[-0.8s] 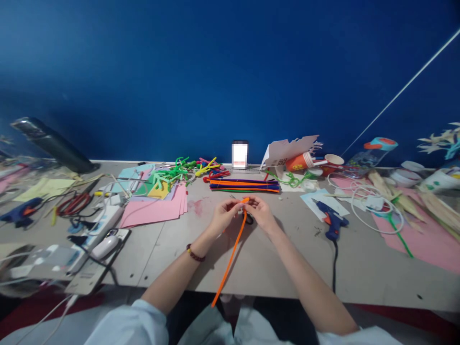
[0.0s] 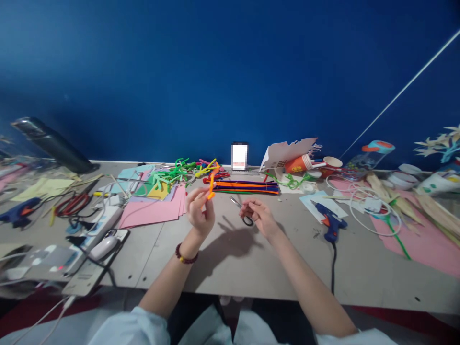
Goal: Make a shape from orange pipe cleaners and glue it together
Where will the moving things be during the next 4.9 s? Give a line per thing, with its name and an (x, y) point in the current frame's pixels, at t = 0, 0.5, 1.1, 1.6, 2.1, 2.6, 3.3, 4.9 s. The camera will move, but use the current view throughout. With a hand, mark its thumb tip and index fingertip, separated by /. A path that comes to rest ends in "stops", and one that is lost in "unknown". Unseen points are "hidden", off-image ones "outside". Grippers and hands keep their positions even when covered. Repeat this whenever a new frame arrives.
long orange pipe cleaner: (212, 186) (233, 192) (233, 192) (233, 193) (232, 193) (233, 194) (222, 200) (217, 221)
left hand: (210, 200)/(210, 196) (236, 207)/(240, 205) (235, 207)/(241, 206) (238, 209)/(243, 208) (237, 209)/(242, 207) (240, 209)/(242, 208) (243, 205)/(244, 208) (241, 210)/(244, 213)

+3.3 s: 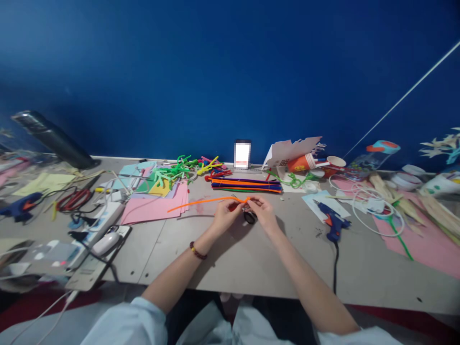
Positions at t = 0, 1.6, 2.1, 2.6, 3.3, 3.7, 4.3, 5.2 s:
long orange pipe cleaner: (224, 198) (218, 219) (218, 222) (223, 189) (222, 191) (221, 200) (219, 214) (218, 220)
right hand: (247, 201)/(249, 199) (250, 205)/(248, 205) (249, 204)/(243, 203) (244, 208)/(240, 209) (248, 207)/(243, 205) (250, 205)/(249, 204) (248, 202)/(249, 201) (248, 203)/(247, 204)

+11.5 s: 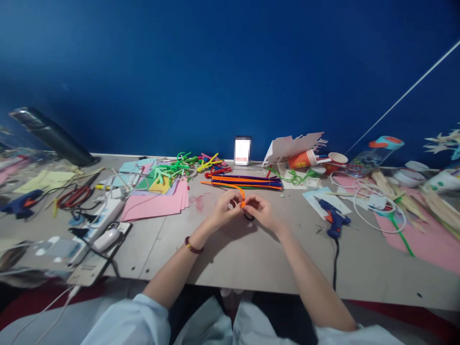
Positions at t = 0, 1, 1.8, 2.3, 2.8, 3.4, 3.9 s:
long orange pipe cleaner: (243, 196) (245, 196) (236, 199) (239, 207) (242, 198) stops
right hand: (244, 207)/(245, 204) (245, 202)/(248, 204) (247, 200)/(247, 200) (248, 199)/(248, 199) (247, 201)/(246, 201) (247, 201)/(244, 201) (250, 197)/(250, 197)

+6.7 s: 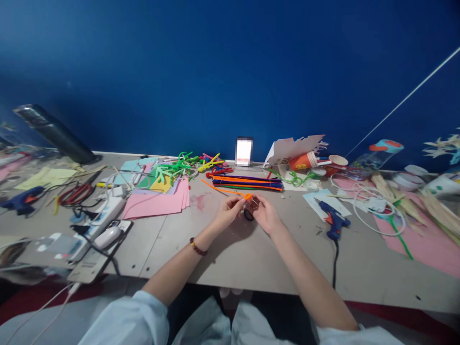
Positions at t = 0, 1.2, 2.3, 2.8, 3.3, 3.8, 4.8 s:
long orange pipe cleaner: (241, 197) (236, 195) (237, 193) (234, 194) (228, 203) (227, 215) (225, 219)

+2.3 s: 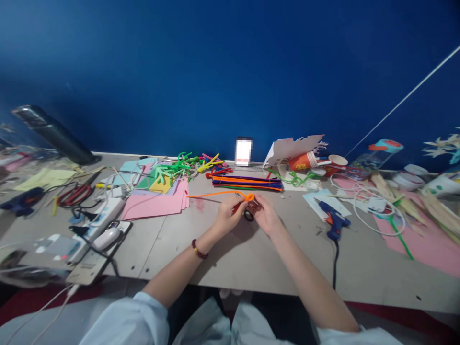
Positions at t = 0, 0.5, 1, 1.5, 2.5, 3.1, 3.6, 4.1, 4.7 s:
long orange pipe cleaner: (237, 194) (234, 194) (228, 203) (227, 216) (225, 220) (223, 207) (225, 202) (225, 205) (226, 213)
right hand: (255, 195)/(255, 196) (248, 199)/(249, 196) (251, 196)/(253, 195) (249, 199)/(252, 196) (249, 199)/(249, 199) (249, 198)/(247, 200) (249, 199)/(247, 202) (249, 199)/(248, 203) (252, 199)/(256, 205)

